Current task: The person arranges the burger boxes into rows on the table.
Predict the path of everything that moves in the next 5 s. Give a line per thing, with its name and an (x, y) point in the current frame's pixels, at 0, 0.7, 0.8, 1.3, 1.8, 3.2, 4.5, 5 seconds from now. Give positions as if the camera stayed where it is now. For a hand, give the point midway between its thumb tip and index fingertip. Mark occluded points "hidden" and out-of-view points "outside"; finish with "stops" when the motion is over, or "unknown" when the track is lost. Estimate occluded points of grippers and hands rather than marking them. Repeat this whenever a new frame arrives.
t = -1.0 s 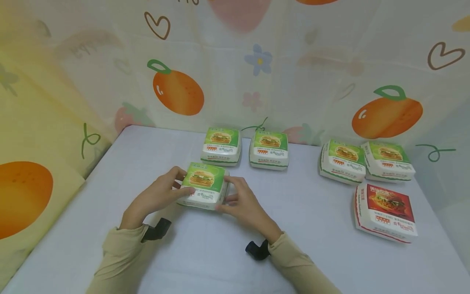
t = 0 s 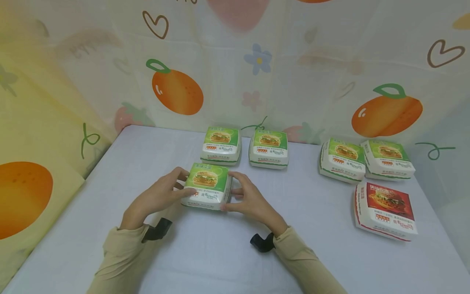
left hand: (190, 185) (189, 183) (189, 183) (189, 182) (189, 181) (208, 177) (274, 175) (284, 170)

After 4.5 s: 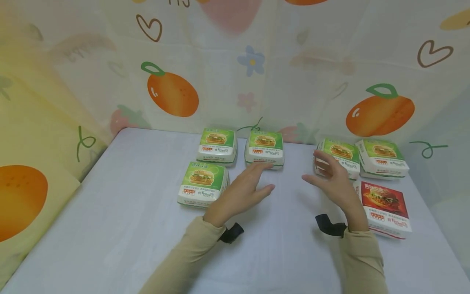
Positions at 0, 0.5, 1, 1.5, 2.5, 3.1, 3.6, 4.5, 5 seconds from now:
green and white burger box: (339, 158) (339, 158) (339, 158) (338, 159) (335, 157) (331, 158) (328, 156) (328, 153) (325, 156)
left hand: (269, 175) (279, 170) (292, 170) (297, 168) (307, 166) (308, 165) (307, 164) (304, 163) (301, 167)
right hand: (303, 163) (323, 162) (331, 160) (340, 163) (341, 168) (338, 170) (338, 168) (337, 161) (336, 164)

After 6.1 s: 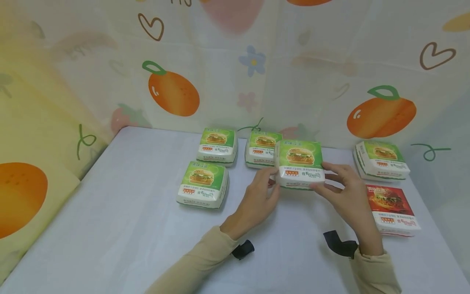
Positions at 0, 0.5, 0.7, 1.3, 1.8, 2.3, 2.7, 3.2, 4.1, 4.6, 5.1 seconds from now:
green and white burger box: (300, 164) (284, 172) (279, 175) (266, 183) (261, 187) stops
left hand: (274, 178) (260, 186) (255, 189) (244, 197) (240, 201) stops
right hand: (311, 174) (295, 182) (290, 185) (276, 193) (272, 197) (272, 198) (273, 199) (273, 199) (273, 199) (275, 199) (278, 197)

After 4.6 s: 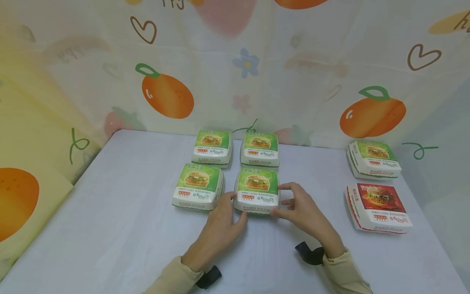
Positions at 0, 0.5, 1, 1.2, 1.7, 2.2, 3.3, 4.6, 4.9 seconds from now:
left hand: (237, 202) (236, 200) (236, 197) (237, 195) (248, 192) (268, 192) (313, 202) (345, 211) (344, 213)
right hand: (270, 199) (273, 197) (275, 195) (275, 195) (287, 194) (300, 193) (359, 195) (388, 200) (379, 204)

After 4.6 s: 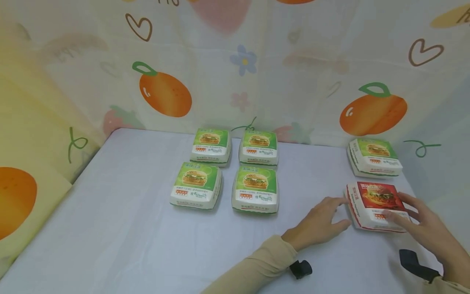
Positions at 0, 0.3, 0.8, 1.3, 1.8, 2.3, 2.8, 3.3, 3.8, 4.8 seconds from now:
red and white burger box: (377, 206) (370, 205) (366, 200) (351, 185) (338, 177) (329, 178) (327, 174) (323, 168) (314, 160) (307, 154)
left hand: (345, 210) (343, 212) (340, 210) (327, 196) (315, 184) (307, 182) (305, 184) (303, 183) (299, 178) (294, 172)
right hand: (388, 199) (379, 203) (375, 204) (357, 193) (343, 185) (337, 185) (336, 184) (332, 180) (323, 171) (315, 165)

